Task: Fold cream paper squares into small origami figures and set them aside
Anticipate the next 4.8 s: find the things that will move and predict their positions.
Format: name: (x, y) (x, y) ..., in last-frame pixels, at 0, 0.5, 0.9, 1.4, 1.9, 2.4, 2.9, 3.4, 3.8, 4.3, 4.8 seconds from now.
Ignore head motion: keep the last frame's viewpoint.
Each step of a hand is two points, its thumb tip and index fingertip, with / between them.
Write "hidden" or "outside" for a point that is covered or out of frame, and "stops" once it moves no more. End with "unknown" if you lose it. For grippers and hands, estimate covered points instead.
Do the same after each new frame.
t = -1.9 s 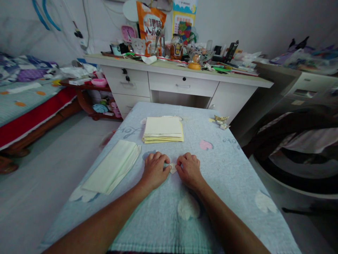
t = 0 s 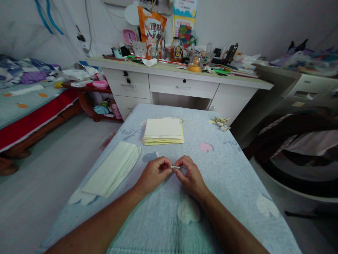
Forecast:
small cream origami figure: (175, 167) (175, 167) (174, 166) (173, 168) (173, 170) (171, 172) (172, 174) (172, 171) (171, 170) stops
left hand: (172, 169)/(171, 169) (172, 167)/(173, 167) (171, 166)/(171, 166) (167, 170)/(172, 170) (168, 169)/(172, 172) (169, 176)/(170, 174) (172, 175)/(171, 176) (171, 172)/(171, 174) (169, 172)/(169, 173) (169, 170)/(169, 173) (170, 168)/(167, 173)

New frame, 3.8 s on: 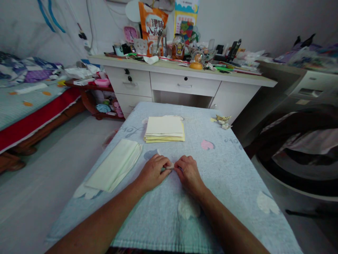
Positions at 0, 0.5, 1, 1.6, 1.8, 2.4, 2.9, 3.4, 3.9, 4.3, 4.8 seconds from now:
right hand: (175, 168)/(174, 169) (175, 167)/(175, 169) (175, 165)/(176, 168) (175, 164)/(177, 166) (175, 164)/(176, 165) (175, 164)/(176, 165) (175, 163)/(175, 165) (176, 164)/(177, 162) (175, 165)/(176, 160) (174, 165)/(174, 158) (177, 165)/(175, 156)

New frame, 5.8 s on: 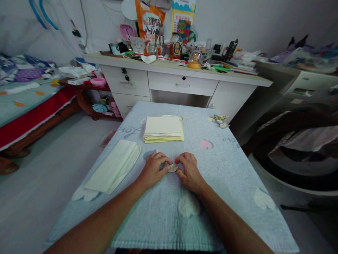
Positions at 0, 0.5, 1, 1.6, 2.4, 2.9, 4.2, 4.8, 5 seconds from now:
small cream origami figure: (173, 168) (173, 169) (174, 163) (174, 161) (176, 163) (174, 164) (171, 161) stops
left hand: (170, 167)/(172, 166) (171, 169)/(172, 170) (168, 162)/(169, 164) (169, 158)/(166, 161) (174, 165)/(171, 162) (173, 164)/(169, 165) (172, 166)/(172, 158) (171, 165)/(170, 152) (170, 165)/(172, 153)
right hand: (179, 170)/(175, 164) (177, 167)/(174, 166) (181, 162)/(179, 164) (179, 166)/(179, 157) (176, 163)/(176, 164) (177, 164)/(177, 167) (179, 162)/(179, 162) (175, 166)/(174, 164) (174, 167)/(174, 165)

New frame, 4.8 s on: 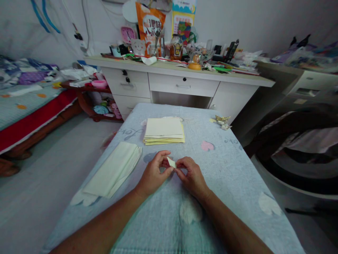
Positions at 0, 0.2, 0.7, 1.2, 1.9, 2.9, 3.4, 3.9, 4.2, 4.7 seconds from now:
small cream origami figure: (172, 163) (172, 163) (172, 164) (175, 164) (177, 166) stops
left hand: (172, 168)/(171, 154) (171, 168)/(173, 156) (170, 169)/(174, 157) (172, 170)/(178, 159) (174, 168)/(175, 166) (175, 168)/(176, 163) (173, 166)/(175, 167) stops
right hand: (176, 169)/(176, 167) (176, 170)/(175, 168) (176, 170)/(174, 167) (180, 168)/(177, 166) (177, 166)/(182, 166) (179, 166)/(179, 166) stops

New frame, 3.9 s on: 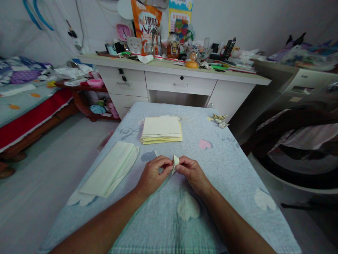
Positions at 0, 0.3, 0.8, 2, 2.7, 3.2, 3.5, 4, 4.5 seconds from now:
small cream origami figure: (175, 163) (175, 163) (175, 164) (179, 163) (178, 163) (200, 145) (223, 129) (225, 130) (227, 130)
left hand: (172, 166)/(173, 167) (171, 165)/(173, 166) (171, 165)/(173, 166) (168, 163)/(172, 161) (166, 162)/(170, 160) stops
right hand: (176, 167)/(175, 167) (175, 167)/(175, 164) (176, 168)/(176, 165) (190, 159)/(188, 157) (189, 161)/(184, 161) (210, 145)/(207, 145) (232, 132)/(227, 132) (235, 132)/(230, 131) (236, 132)/(232, 128)

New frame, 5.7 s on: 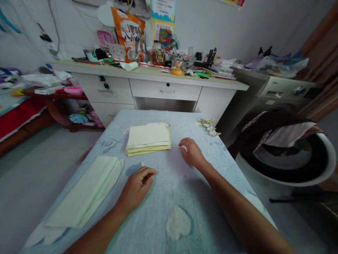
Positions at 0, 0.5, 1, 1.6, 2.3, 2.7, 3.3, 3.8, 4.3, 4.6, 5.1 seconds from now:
creased cream paper square: (148, 135) (148, 135) (148, 135) (148, 135) (147, 132) (147, 133) (146, 133) (144, 134) (155, 157) (161, 168) (161, 179)
left hand: (154, 176)/(158, 175) (152, 177)/(158, 176) (152, 177)/(157, 177) (152, 178)/(157, 177) (151, 179)/(157, 177) (151, 178)/(156, 178) (151, 178)/(157, 178) (151, 178)/(157, 177) (148, 172)/(141, 161) (147, 171)/(139, 155) (145, 175)/(147, 162)
right hand: (182, 148)/(178, 146) (158, 145)/(157, 133) (160, 143)/(158, 136) (159, 144)/(160, 145) (157, 144)/(158, 144) (157, 144)/(158, 146) (157, 140)/(157, 140) (157, 141)/(157, 141) (167, 163)/(169, 166) (177, 168)/(179, 167) (179, 177)/(173, 174)

